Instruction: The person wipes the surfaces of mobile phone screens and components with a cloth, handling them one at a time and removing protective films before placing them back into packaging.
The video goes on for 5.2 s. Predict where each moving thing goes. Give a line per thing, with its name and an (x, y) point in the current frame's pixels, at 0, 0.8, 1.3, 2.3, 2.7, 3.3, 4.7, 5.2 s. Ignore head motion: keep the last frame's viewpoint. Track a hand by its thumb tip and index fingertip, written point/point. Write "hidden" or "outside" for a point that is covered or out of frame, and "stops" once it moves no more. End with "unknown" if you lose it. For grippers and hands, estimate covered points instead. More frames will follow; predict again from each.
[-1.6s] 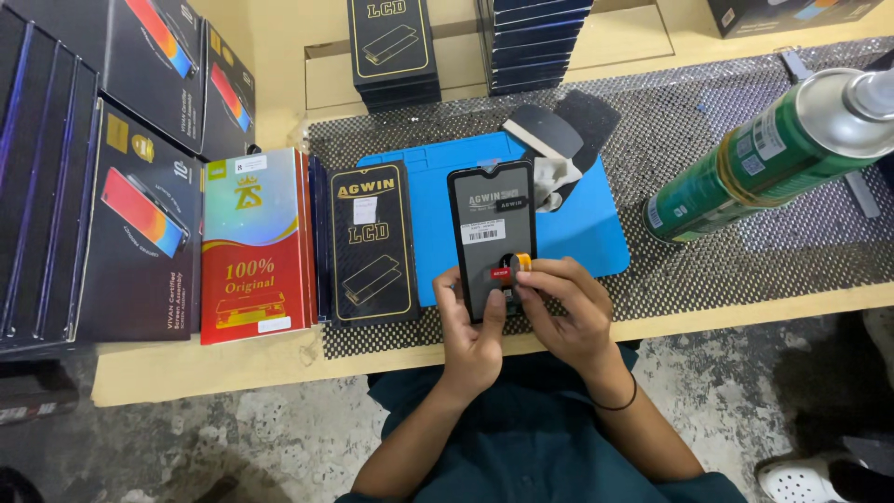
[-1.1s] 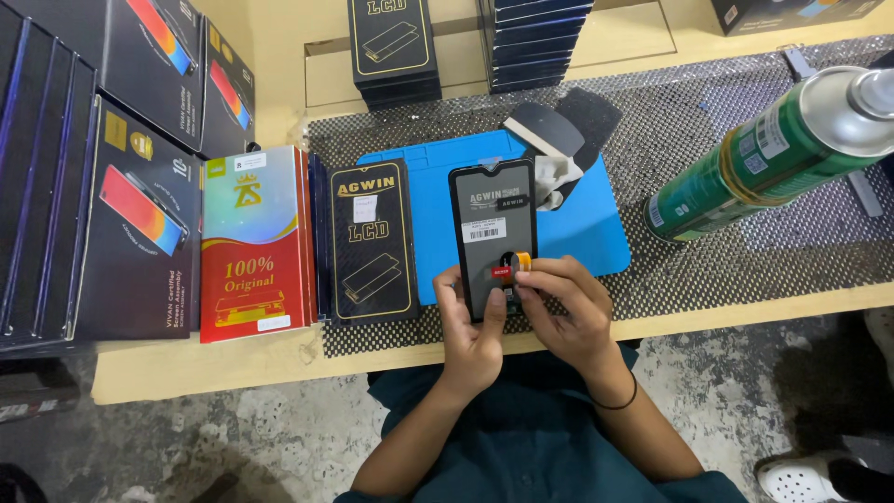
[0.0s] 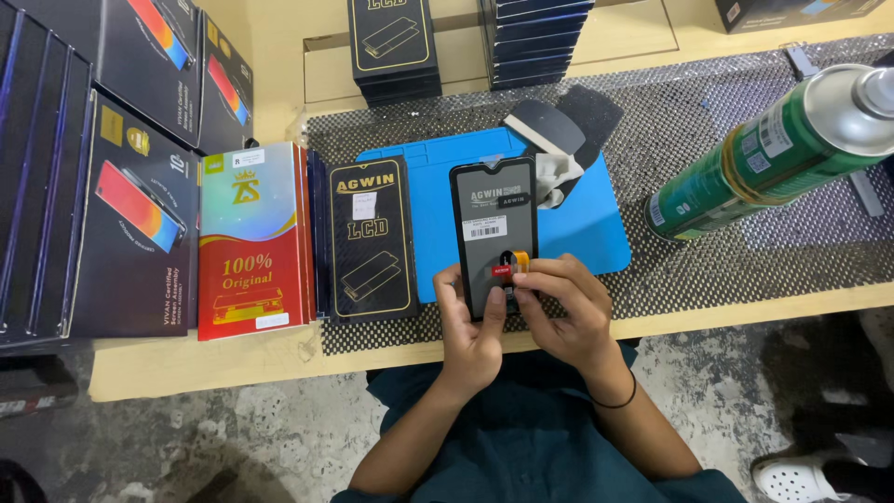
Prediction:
phone LCD screen with protective film: (496, 239) (492, 226) (504, 204) (523, 179) (527, 191) (520, 207) (568, 194) (587, 191)
black AGWIN LCD box with white sticker: (370, 238) (370, 238) (370, 238) (370, 238) (370, 238) (370, 238) (424, 234) (480, 251)
left hand: (496, 291)/(480, 268) (494, 281)/(475, 260) (500, 275)/(484, 255) (545, 216)/(544, 240) (544, 244)/(545, 244) (556, 257)/(573, 244) (467, 309)/(437, 291) (448, 329)/(434, 297)
right hand: (516, 284)/(512, 277) (513, 278)/(522, 230) (549, 258)/(500, 243) (547, 207)/(527, 206) (550, 206)/(525, 206) (554, 225)/(525, 218) (586, 117)/(590, 108) (598, 117)/(612, 105)

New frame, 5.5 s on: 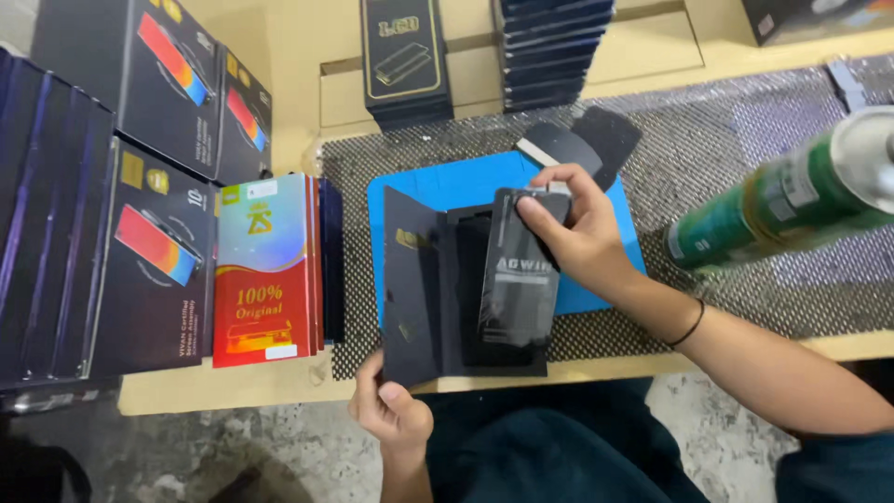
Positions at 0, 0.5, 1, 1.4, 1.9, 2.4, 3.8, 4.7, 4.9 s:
phone LCD screen with protective film: (522, 268) (488, 294) (490, 300) (499, 302) (510, 305) (488, 311) (619, 338) (556, 295) (549, 303)
black AGWIN LCD box with white sticker: (482, 291) (474, 298) (473, 298) (489, 296) (485, 295) (469, 307) (470, 270) stops
left hand: (383, 387)/(388, 352) (385, 398)/(400, 361) (386, 398)/(401, 349) (500, 395)/(491, 335) (492, 410)/(450, 323) (374, 370)/(360, 382) (577, 373)/(546, 302) (544, 382)/(518, 315) (542, 377)/(516, 314)
right hand: (524, 202)/(534, 189) (486, 248)/(485, 221) (483, 261)/(478, 225) (534, 197)/(522, 186) (520, 219)/(501, 188) (481, 283)/(514, 236) (648, 250)/(667, 213) (702, 425)/(709, 403) (696, 422)/(705, 402)

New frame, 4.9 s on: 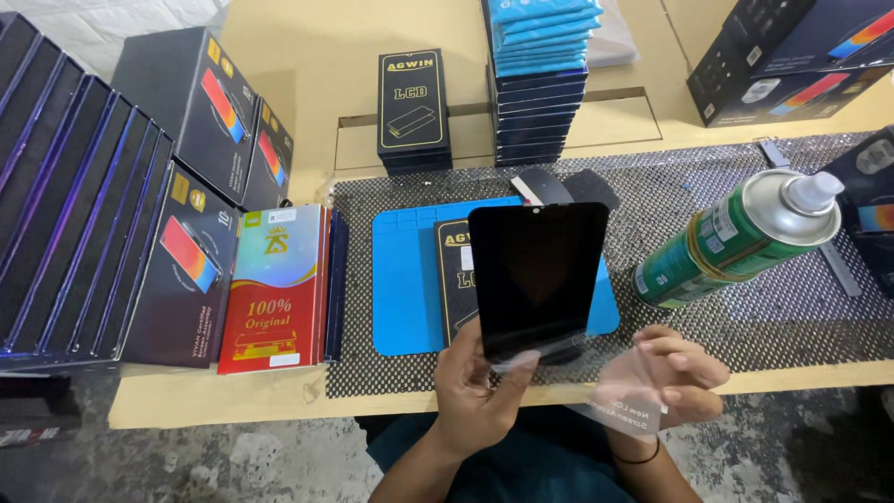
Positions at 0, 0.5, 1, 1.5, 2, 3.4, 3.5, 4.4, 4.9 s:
phone LCD screen with protective film: (535, 286) (539, 295) (539, 290) (530, 268) (521, 252) (509, 203) (509, 208) (483, 215) (539, 219)
left hand: (529, 360)/(507, 306) (531, 356)/(508, 307) (529, 353)/(507, 314) (518, 330)/(500, 292) (510, 319)/(496, 280) (503, 286)/(480, 258) (507, 289)/(490, 264) (481, 293)/(461, 267) (520, 298)/(518, 274)
right hand: (659, 406)/(668, 391) (666, 391)/(662, 386) (659, 415)/(669, 379) (660, 378)/(664, 367) (623, 361)/(643, 346) (602, 276)/(606, 263) (587, 259)/(589, 251) (532, 300)/(517, 284) (541, 233)/(530, 227)

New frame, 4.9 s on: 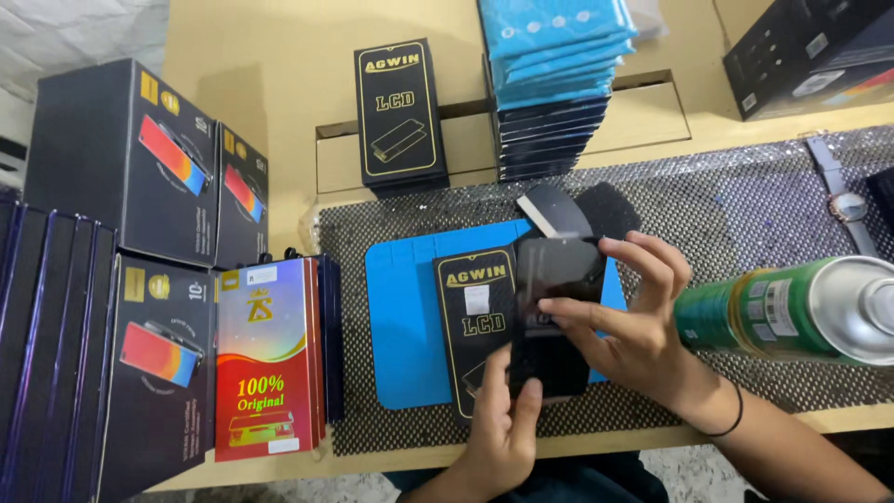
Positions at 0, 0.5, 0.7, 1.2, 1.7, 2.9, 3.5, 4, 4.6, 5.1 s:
phone LCD screen with protective film: (556, 319) (558, 339) (522, 322) (517, 313) (503, 321) (488, 341) (539, 265) (500, 295) (485, 319) (483, 333)
black AGWIN LCD box with white sticker: (481, 333) (481, 333) (481, 333) (481, 333) (481, 333) (481, 333) (482, 332) (473, 347) (466, 348) (469, 333)
left hand: (533, 381)/(530, 340) (533, 394)/(534, 357) (515, 386)/(505, 343) (515, 390)/(504, 342) (483, 362)/(494, 376) (451, 366)/(467, 405) (558, 429)/(497, 379) (409, 474)/(406, 384) (374, 474)/(391, 385) (383, 451)/(399, 379)
right hand: (558, 319)/(543, 309) (606, 333)/(606, 238) (598, 333)/(607, 241) (548, 340)/(528, 335) (526, 356)/(518, 366) (516, 373)/(500, 379) (553, 300)/(540, 269) (517, 330)/(511, 296) (504, 361)/(515, 302) (496, 374)/(482, 328)

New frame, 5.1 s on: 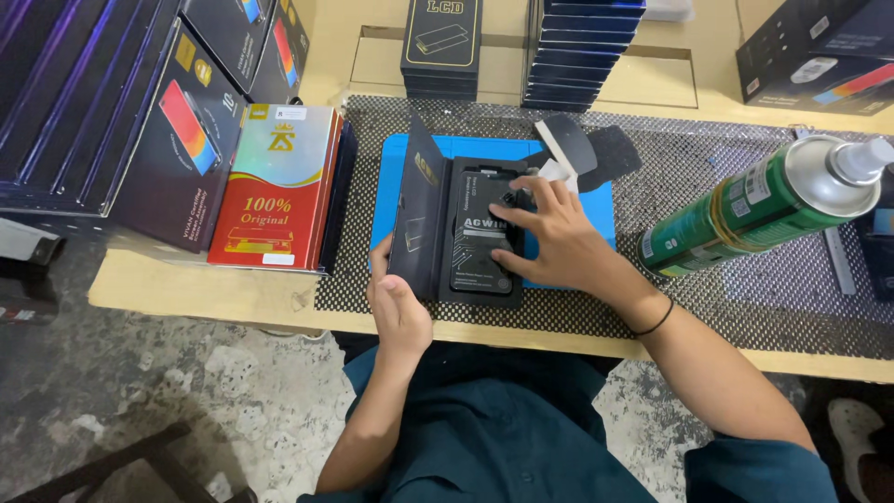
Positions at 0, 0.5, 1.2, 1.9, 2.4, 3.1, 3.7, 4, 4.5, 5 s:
small white-grey cloth: (556, 175) (544, 188) (486, 257) (467, 251) (477, 227) (524, 251) (528, 263) (547, 220) (578, 191) (578, 191)
black foam sheet: (605, 156) (605, 156) (605, 156) (605, 156) (605, 156) (607, 148) (491, 214) (491, 214) (490, 235) (493, 236)
right hand: (493, 256)/(490, 210) (544, 210)/(533, 182) (488, 253)/(475, 241) (467, 253)/(471, 255) (479, 229)/(484, 228) (554, 177)/(562, 172) (511, 291)/(508, 263) (560, 219)/(554, 214) (479, 274)/(478, 212) (478, 256)/(469, 194)

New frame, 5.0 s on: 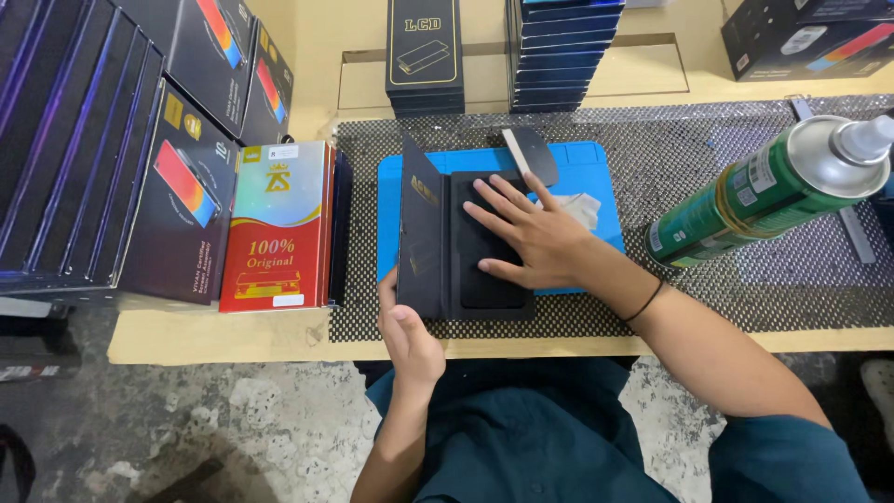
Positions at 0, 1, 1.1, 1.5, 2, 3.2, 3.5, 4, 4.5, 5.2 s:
black AGWIN LCD box with white sticker: (472, 245) (494, 243) (495, 242) (495, 243) (495, 243) (496, 243) (493, 245) (482, 225) (485, 227) (423, 230)
dark scraper with white edge: (529, 156) (529, 156) (529, 156) (531, 145) (528, 146) (545, 141) stops
left hand: (385, 311)/(408, 263) (476, 306)/(483, 275) (485, 309)/(485, 274) (524, 325)/(492, 268) (522, 319)/(492, 271) (530, 324)/(473, 251) (531, 328)/(488, 255) (485, 315)/(466, 247) (510, 323)/(477, 250) (403, 376)/(374, 359)
right hand: (481, 268)/(465, 208) (542, 191)/(538, 175) (536, 192)/(532, 176) (530, 189)/(530, 164) (541, 193)/(530, 164) (509, 200)/(510, 162) (509, 207)/(510, 165) (521, 172)/(521, 131) (499, 207)/(502, 157) (468, 192)/(466, 145)

